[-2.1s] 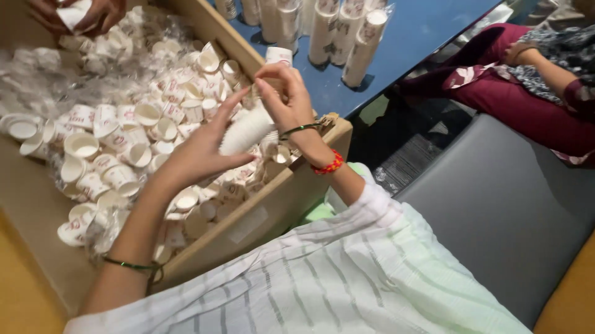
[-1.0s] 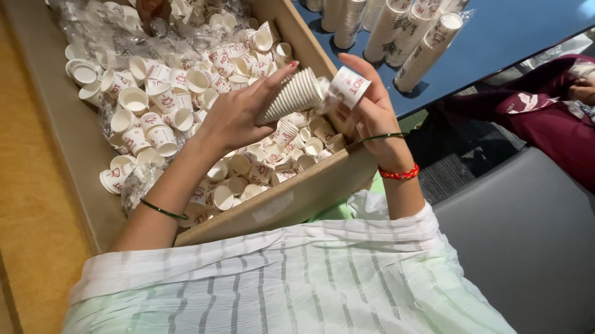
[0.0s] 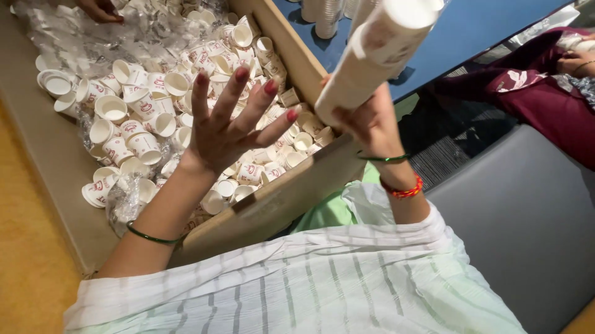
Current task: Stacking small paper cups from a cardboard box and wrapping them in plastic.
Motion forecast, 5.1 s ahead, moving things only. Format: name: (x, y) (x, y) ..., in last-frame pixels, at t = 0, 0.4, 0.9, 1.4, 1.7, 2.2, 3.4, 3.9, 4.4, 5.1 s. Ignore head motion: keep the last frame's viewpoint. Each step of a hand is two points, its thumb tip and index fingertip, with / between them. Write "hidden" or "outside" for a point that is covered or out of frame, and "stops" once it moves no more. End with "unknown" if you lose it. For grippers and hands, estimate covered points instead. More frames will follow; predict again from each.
tall stack of paper cups: (372, 58) (392, 59) (379, 73) stops
clear printed plastic sleeve: hidden hidden hidden hidden hidden hidden hidden hidden (204, 96) (407, 185)
small paper cup: hidden hidden hidden hidden hidden hidden (278, 249) (266, 264) (282, 137) hidden
left hand: (249, 100)/(288, 116) (264, 97)/(296, 101) (245, 89)/(266, 70) (247, 89)/(271, 65) (246, 88)/(266, 66) (208, 69)/(204, 25) unknown
right hand: (333, 113)/(345, 71) (364, 92)/(384, 70) (452, 106)/(462, 100) (398, 29)/outside (432, 7)/outside (409, 39)/(443, 3) (287, 281)/(275, 270) (276, 273)/(259, 262) (297, 167)/(314, 133) (400, 167)/(408, 144)

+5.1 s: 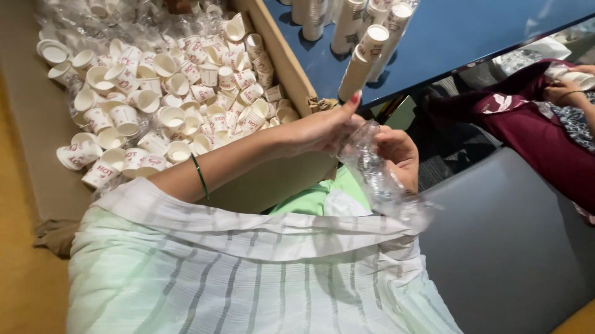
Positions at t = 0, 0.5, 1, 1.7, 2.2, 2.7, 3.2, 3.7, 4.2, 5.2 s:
tall stack of paper cups: (362, 65) (362, 65) (362, 65) (350, 76) (396, 168) (365, 211) (333, 187) (339, 228) (326, 229) (316, 215)
clear printed plastic sleeve: (379, 174) (404, 51) (356, 10) (351, 78) (392, 180) (363, 220) (330, 191) (340, 231) (327, 231) (319, 218)
left hand: (357, 100)/(364, 134) (357, 17)/(351, 16) (333, 37)/(337, 23) (316, 86)/(318, 83) (386, 105)/(384, 97) (339, 135)/(333, 138) (342, 147)/(338, 149) (348, 153)/(337, 158) (350, 181)/(350, 175) (346, 158)/(341, 164)
right hand: (372, 156)/(381, 135) (378, 47)/(402, 36) (379, 38)/(379, 35) (347, 96)/(351, 85) (368, 95)/(362, 91) (341, 144)/(330, 134) (360, 158)/(350, 155) (372, 168)/(362, 169) (385, 179)/(374, 182) (421, 174)/(411, 180)

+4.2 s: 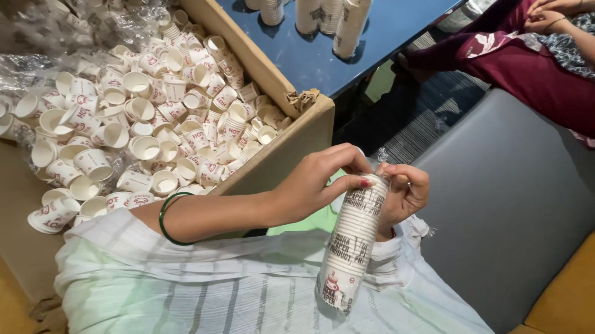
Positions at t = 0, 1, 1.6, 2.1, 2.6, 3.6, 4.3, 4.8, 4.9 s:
tall stack of paper cups: (352, 241) (339, 228) (328, 233) (398, 219) (321, 103) (338, 94) (404, 19) (375, 13) (375, 13)
clear printed plastic sleeve: (352, 241) (338, 228) (327, 233) (401, 222) (318, 101) (338, 94) (404, 19) (375, 13) (375, 13)
left hand: (366, 183)/(364, 176) (355, 158)/(351, 164) (359, 165)/(356, 170) (359, 201)/(403, 175) (351, 144)/(351, 124) (363, 146)/(340, 110) (317, 143)/(335, 122) (319, 143)/(335, 122) (319, 149)/(335, 122)
right hand: (402, 170)/(390, 174) (440, 155)/(428, 164) (380, 183)/(385, 182) (340, 176)/(353, 145) (350, 167)/(368, 139) (332, 157)/(360, 125) (385, 28)/(412, 15) (370, 49)/(400, 30) (374, 55)/(405, 37)

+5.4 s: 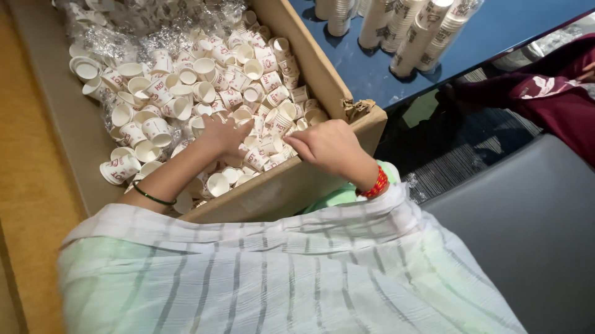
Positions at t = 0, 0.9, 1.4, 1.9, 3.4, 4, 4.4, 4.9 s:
short stack of paper cups: hidden (269, 101) (287, 111) (313, 104) (302, 103) (302, 105) (307, 107) (303, 110)
small paper cup: hidden hidden (266, 110) (302, 105) hidden hidden hidden hidden
left hand: (250, 156)/(252, 117) (268, 80)/(273, 81) (256, 93)/(267, 95) (289, 90)/(313, 93) (267, 88)/(273, 83) (275, 167)/(283, 147) (253, 181)/(278, 162) (269, 132)/(275, 92)
right hand: (288, 140)/(280, 125) (276, 142)/(286, 90) (291, 127)/(294, 96) (296, 116)/(313, 81) (298, 119)/(312, 91) (294, 115)/(309, 90) (298, 117)/(313, 90) (294, 119)/(308, 96)

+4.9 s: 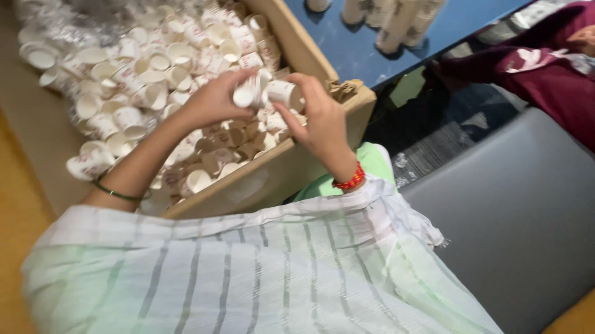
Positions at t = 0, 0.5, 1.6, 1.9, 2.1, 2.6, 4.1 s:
short stack of paper cups: (284, 94) (285, 86) (308, 77) (290, 88) (297, 89) (307, 80) (294, 88)
handful of paper cups: (249, 92) (257, 97) (246, 80) (267, 102) (274, 122) (257, 112) hidden
left hand: (250, 118)/(254, 75) (268, 122)/(274, 66) (243, 54)/(261, 64) (272, 76)/(275, 85) (273, 77)/(288, 86) (262, 68)/(274, 82) (267, 71)/(263, 76)
right hand: (275, 104)/(289, 78) (282, 95)/(292, 64) (314, 84)/(322, 57) (291, 92)/(302, 60) (305, 84)/(310, 57) (293, 88)/(312, 64) (274, 98)/(292, 67)

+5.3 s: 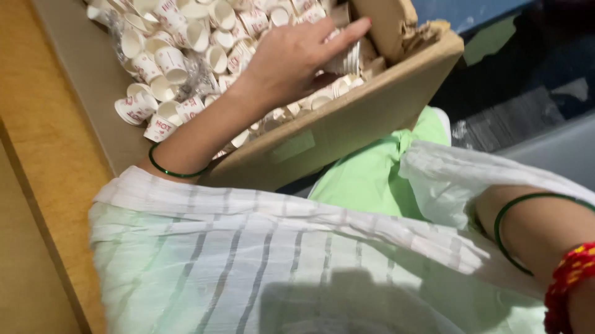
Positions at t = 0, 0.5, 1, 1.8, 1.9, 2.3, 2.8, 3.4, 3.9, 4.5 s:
short stack of paper cups: (344, 58) (344, 55) (333, 61) (318, 69) (316, 70) (316, 59) (313, 39) (358, 3) outside (333, 7)
few nested paper cups: hidden hidden hidden hidden hidden hidden (283, 36) (301, 43) (299, 37) (293, 40)
left hand: (335, 75)/(365, 21) (337, 79)/(362, 29) (282, 70)/(281, 42) (317, 82)/(321, 36) (306, 66)/(312, 63) (310, 82)/(321, 58) (289, 51)/(296, 31) (300, 70)/(324, 1) (309, 71)/outside (297, 73)/outside

